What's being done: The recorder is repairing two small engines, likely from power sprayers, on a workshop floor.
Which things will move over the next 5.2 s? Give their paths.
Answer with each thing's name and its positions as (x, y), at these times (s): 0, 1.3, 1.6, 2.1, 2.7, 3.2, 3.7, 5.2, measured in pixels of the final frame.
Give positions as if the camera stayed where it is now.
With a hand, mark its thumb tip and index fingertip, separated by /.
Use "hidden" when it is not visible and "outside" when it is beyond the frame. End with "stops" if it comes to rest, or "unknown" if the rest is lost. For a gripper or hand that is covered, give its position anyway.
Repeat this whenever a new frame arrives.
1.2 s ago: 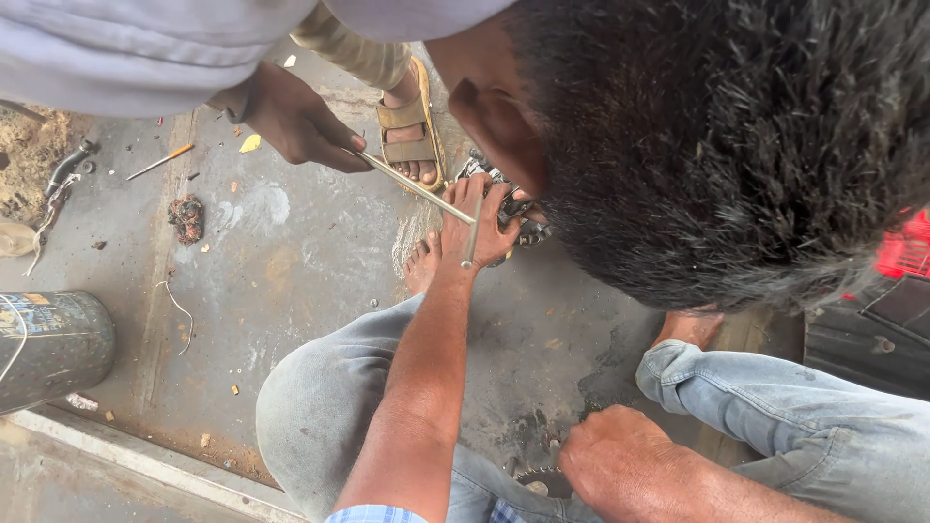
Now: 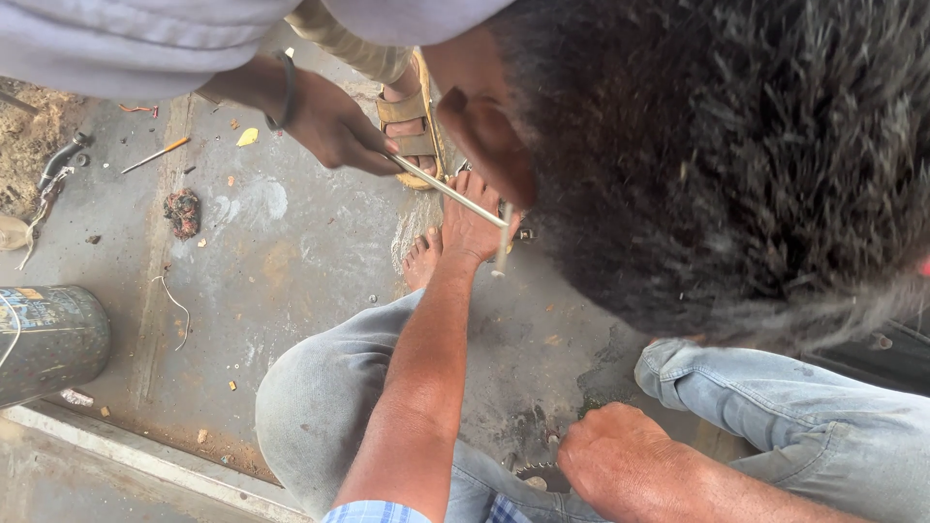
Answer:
left hand: (514, 216)/(505, 189) (517, 228)/(508, 187) (523, 234)/(511, 188) (517, 231)/(513, 194) (519, 221)/(513, 187) stops

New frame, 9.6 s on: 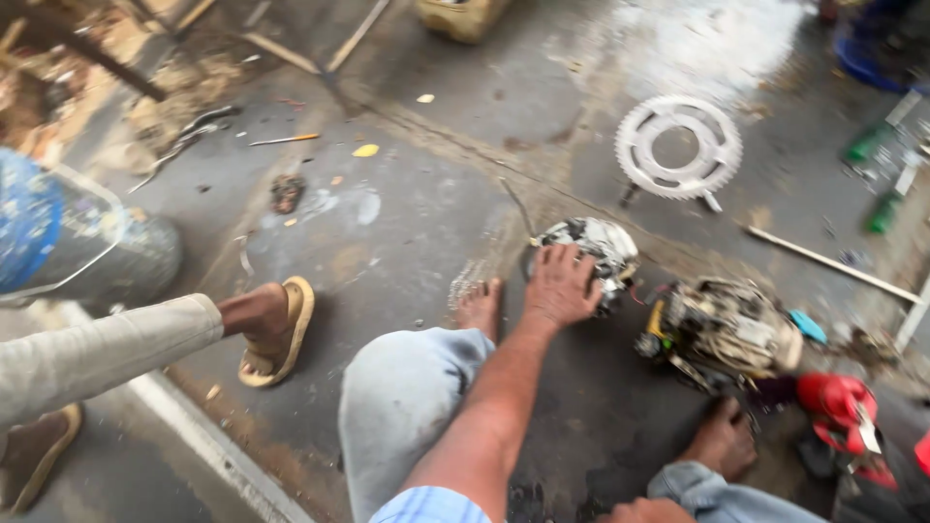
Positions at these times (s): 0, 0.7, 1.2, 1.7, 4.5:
small silver engine: (589, 261) (587, 267) (587, 266) (592, 281) (579, 261)
left hand: (593, 281)/(584, 260) (592, 294)/(594, 270) (581, 271)/(583, 259) (576, 277)/(580, 255) (553, 262)/(550, 259)

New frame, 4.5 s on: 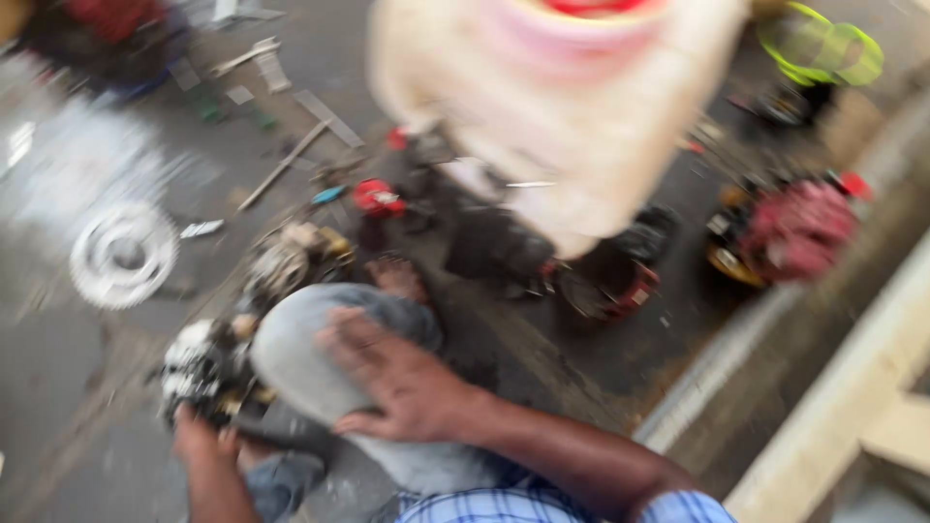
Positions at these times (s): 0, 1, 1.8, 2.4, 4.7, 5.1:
small silver engine: (206, 372) (224, 375) (230, 379) (232, 381) stops
left hand: (186, 403)/(196, 397) (199, 406)/(192, 418) (224, 407)/(189, 411) (239, 422)/(197, 419) (221, 417)/(208, 420) (218, 417)/(204, 419)

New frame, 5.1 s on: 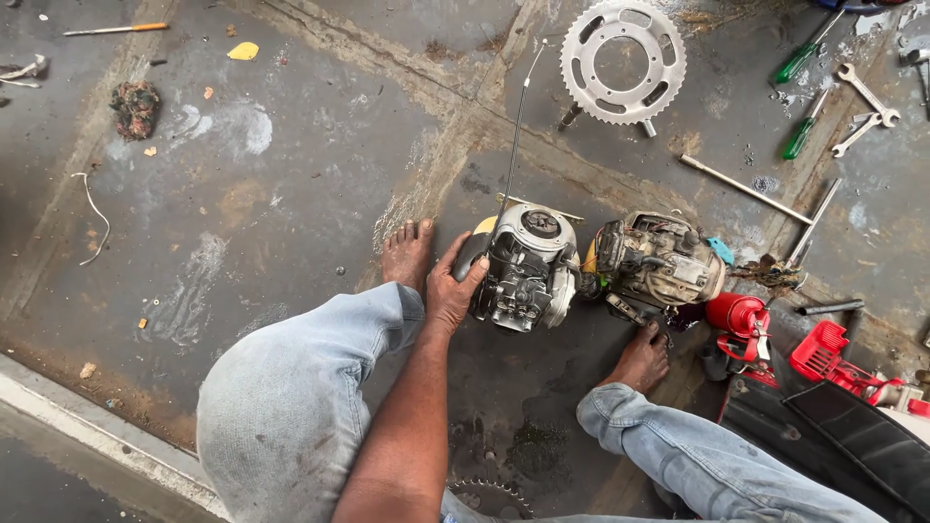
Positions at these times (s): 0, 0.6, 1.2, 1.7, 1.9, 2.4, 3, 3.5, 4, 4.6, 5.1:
small silver engine: (523, 267) (523, 243) (512, 223) (513, 219) (520, 219) (512, 215) (512, 218) (518, 202) (520, 221) (513, 209) (522, 218)
starter pull cord with handle: hidden hidden hidden hidden (521, 275) (513, 289) (716, 380) (608, 345) (607, 341) (511, 290) (695, 416)
left hand: (488, 264)/(469, 234) (485, 217)/(460, 215) (471, 199)/(448, 213) (473, 184)/(462, 190) (482, 188)/(455, 200) (479, 194)/(442, 196) (481, 195)/(445, 193) (479, 199)/(449, 193) (488, 199)/(453, 191) (483, 199)/(448, 191) (487, 200)/(459, 187)
right hand: outside outside/(538, 480) outside/(545, 437) (533, 469)/(517, 408) (512, 305)/(498, 271) (507, 341)/(511, 312) (761, 455)/(761, 412) (700, 441)/(700, 407) (639, 432)/(672, 417) (490, 343)/(500, 320) (751, 510)/(757, 455)

